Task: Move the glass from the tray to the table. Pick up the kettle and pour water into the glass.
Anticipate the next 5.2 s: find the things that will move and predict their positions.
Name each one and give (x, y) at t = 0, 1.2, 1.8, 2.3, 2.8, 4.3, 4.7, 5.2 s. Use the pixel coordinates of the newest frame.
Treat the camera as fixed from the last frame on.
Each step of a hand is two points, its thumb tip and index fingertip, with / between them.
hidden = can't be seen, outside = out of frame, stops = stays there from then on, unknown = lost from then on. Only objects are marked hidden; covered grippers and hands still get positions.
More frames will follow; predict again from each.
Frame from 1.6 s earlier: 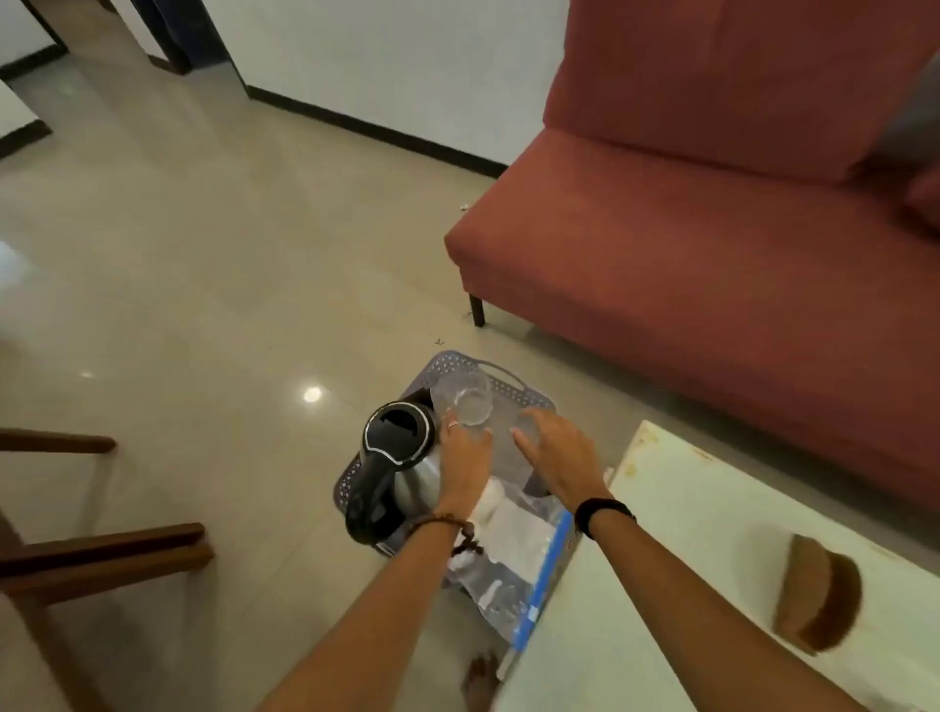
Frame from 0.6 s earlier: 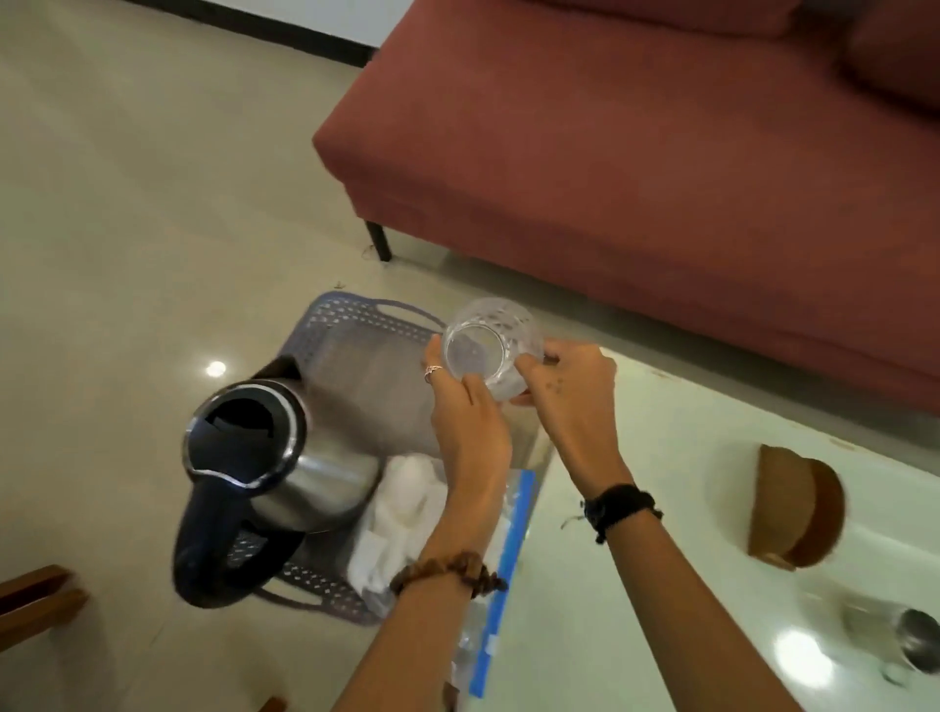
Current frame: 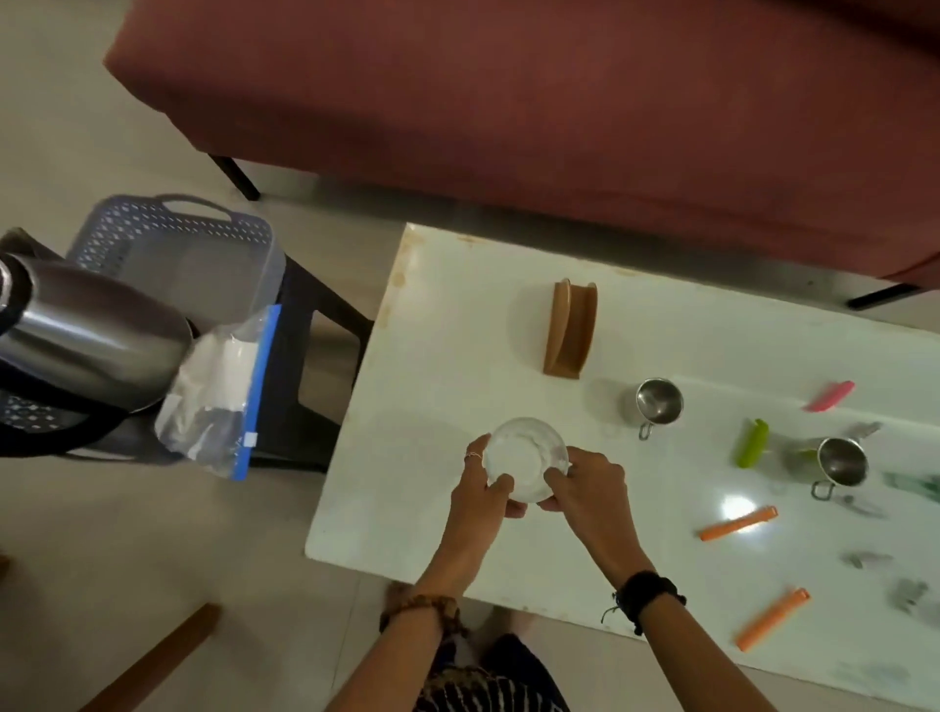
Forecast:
clear drinking glass: (524, 458) (492, 465) (499, 467) (499, 467) (499, 467) (490, 459) stops
steel electric kettle with black handle: (73, 341) (73, 341) (73, 341) (80, 319) outside (581, 528) (585, 531) (601, 537)
left hand: (506, 476)/(497, 434) (472, 475)/(443, 441) outside (52, 420)/(28, 374) (46, 423)/(31, 382) (512, 493)/(483, 437) stops
right hand: (551, 474)/(539, 466) (504, 470)/(520, 454) outside outside outside (595, 583)/(629, 577) (563, 569)/(606, 583) (559, 554)/(607, 559)

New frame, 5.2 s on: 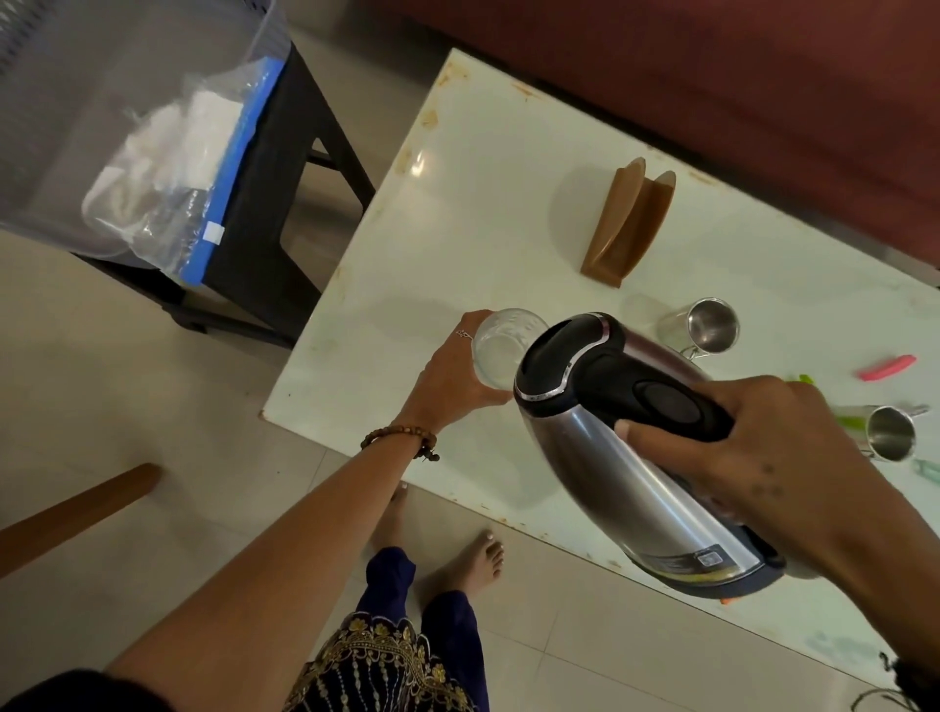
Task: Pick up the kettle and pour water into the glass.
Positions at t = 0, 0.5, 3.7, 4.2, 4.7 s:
steel electric kettle with black handle: (639, 448) (668, 457) hidden hidden (709, 484)

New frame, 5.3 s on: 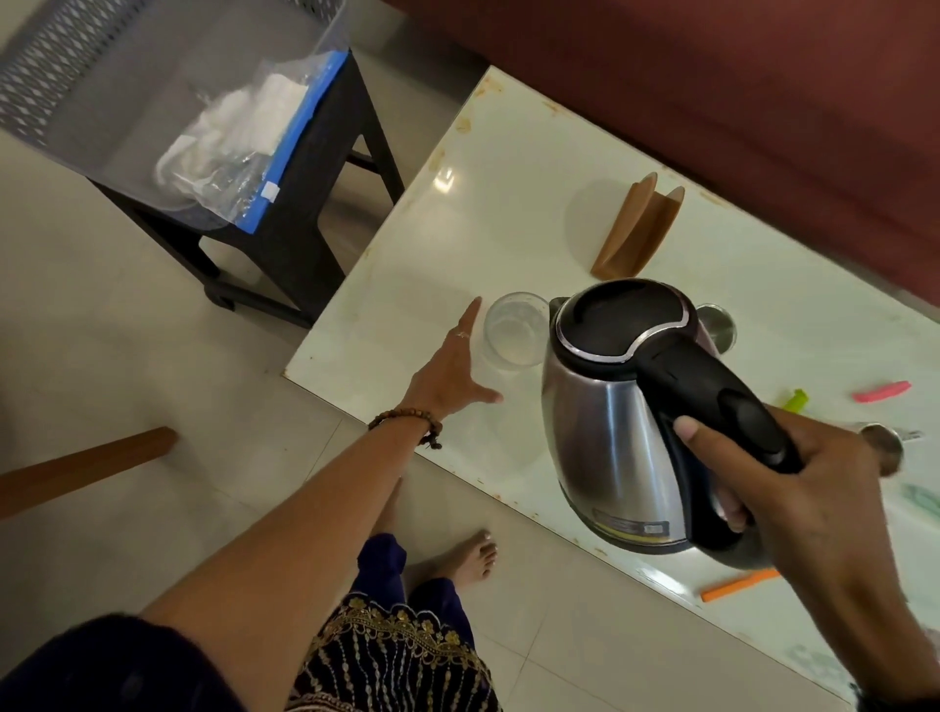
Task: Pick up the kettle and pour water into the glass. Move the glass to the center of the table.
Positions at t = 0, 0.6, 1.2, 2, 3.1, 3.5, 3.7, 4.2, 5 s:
clear drinking glass: (517, 330) (517, 330) (517, 330) (517, 330) (517, 330) (517, 330) (517, 330) (516, 335) (619, 366)
steel electric kettle with black handle: (639, 414) (489, 246) outside outside (80, 12) stops
left hand: (506, 401)/(475, 300) (343, 361)/(277, 242) (71, 157)/outside (84, 163)/outside (75, 172)/outside (336, 316)/(311, 268) (452, 347)/(447, 312) (500, 329)/(489, 306) (600, 351)/(602, 317)
right hand: (677, 431)/(728, 481) (566, 234)/(651, 397) outside outside (12, 47)/(8, 43) (327, 227)/(297, 216) (512, 328)/(503, 314) (507, 381)/(552, 317) (600, 386)/(686, 323)

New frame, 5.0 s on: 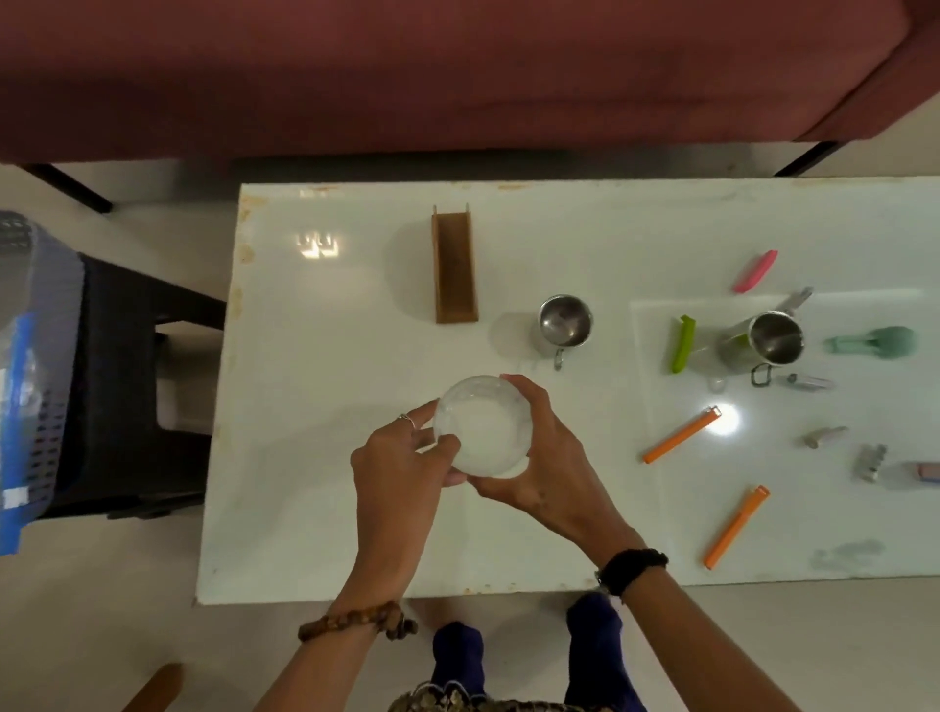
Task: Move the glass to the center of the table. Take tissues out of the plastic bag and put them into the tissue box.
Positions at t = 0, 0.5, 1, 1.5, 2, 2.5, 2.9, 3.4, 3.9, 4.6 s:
clear drinking glass: (483, 426) (709, 267) (663, 229) (646, 235) (647, 236) stops
clear plastic bag with blue zipper: (15, 433) (15, 433) (15, 433) (15, 433) (15, 433) (15, 433) (15, 433) outside outside (339, 489)
left hand: (446, 436)/(436, 395) (696, 265)/(676, 239) (657, 233)/(639, 214) (645, 241)/(626, 229) (642, 243)/(621, 226) (612, 275)/(627, 252) (223, 405)/(219, 372) (58, 512)/outside outside (331, 557)/(313, 511)
right hand: (459, 478)/(497, 376) (705, 311)/(743, 214) (669, 264)/(687, 193) (650, 270)/(663, 202) (648, 277)/(662, 206) (695, 249)/(692, 216) (296, 358)/(273, 348) (43, 399)/(16, 368) outside (336, 483)/(358, 464)

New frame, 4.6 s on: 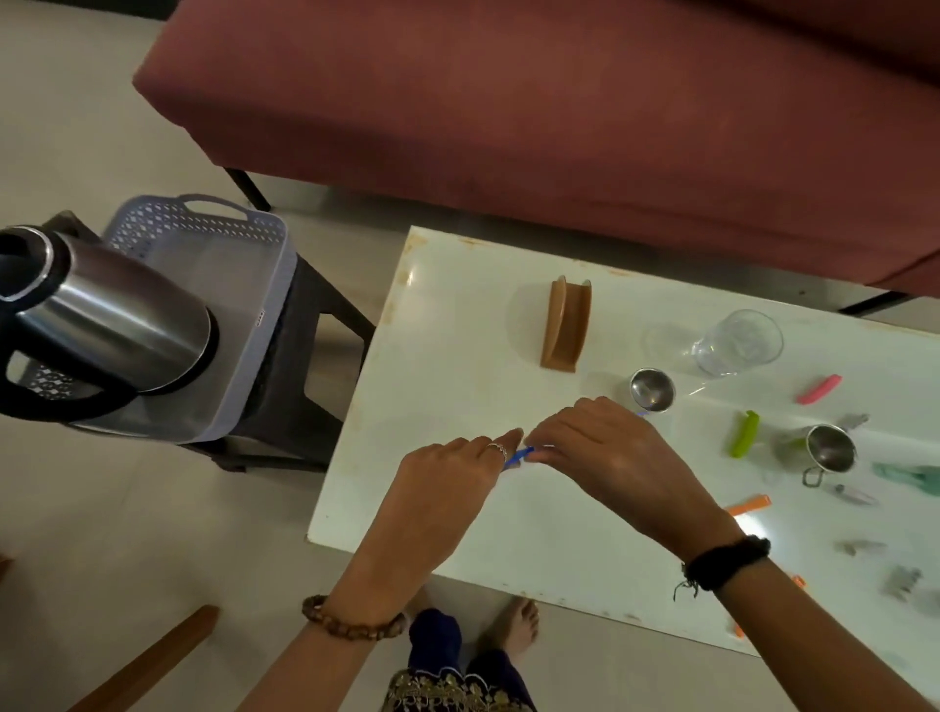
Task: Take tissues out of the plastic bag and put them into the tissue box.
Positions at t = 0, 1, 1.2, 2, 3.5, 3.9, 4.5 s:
clear plastic bag with blue zipper: (517, 460) (523, 470) (533, 468) (538, 474) (483, 435) (453, 524) (453, 524)
white paper tissue: hidden hidden hidden (518, 453) (573, 402) (567, 425) (544, 402)
left hand: (485, 510)/(488, 471) (521, 435)/(526, 436) (514, 425)/(516, 432) (504, 430)/(494, 426) (440, 401)/(459, 380) (510, 400)/(510, 377) (514, 382)/(550, 371)
right hand: (535, 450)/(536, 445) (550, 413)/(542, 402) (511, 434)/(524, 396) (554, 471)/(536, 451) (607, 378)/(637, 358) (590, 393)/(622, 342) (526, 391)/(548, 378)

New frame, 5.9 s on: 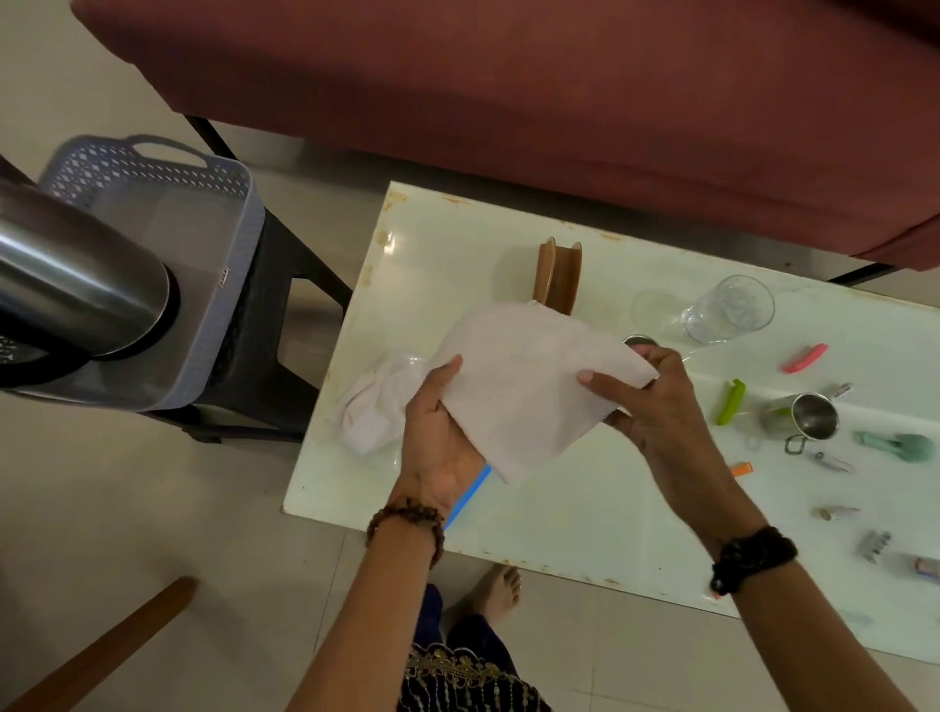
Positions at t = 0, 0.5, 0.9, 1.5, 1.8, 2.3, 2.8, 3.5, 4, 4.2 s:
white paper tissue: (529, 385) (476, 380) (506, 366) (473, 365) (481, 356) (494, 351) (497, 333) (537, 357) (547, 333) (557, 331)
left hand: (454, 356)/(493, 343) (429, 358)/(450, 335) (452, 392)/(468, 347) (436, 316)/(462, 293) (419, 295)/(467, 298) (476, 335)/(482, 314) (454, 312)/(447, 287) (510, 329)/(510, 283) (538, 342)/(544, 295) (555, 347)/(559, 288)
right hand: (584, 368)/(613, 347) (545, 337)/(507, 364) (534, 350)/(524, 316) (527, 392)/(494, 377) (527, 384)/(498, 366) (532, 355)/(535, 336) (579, 316)/(567, 313) (569, 311)/(554, 330) (554, 346)/(567, 288) (566, 342)/(564, 287)

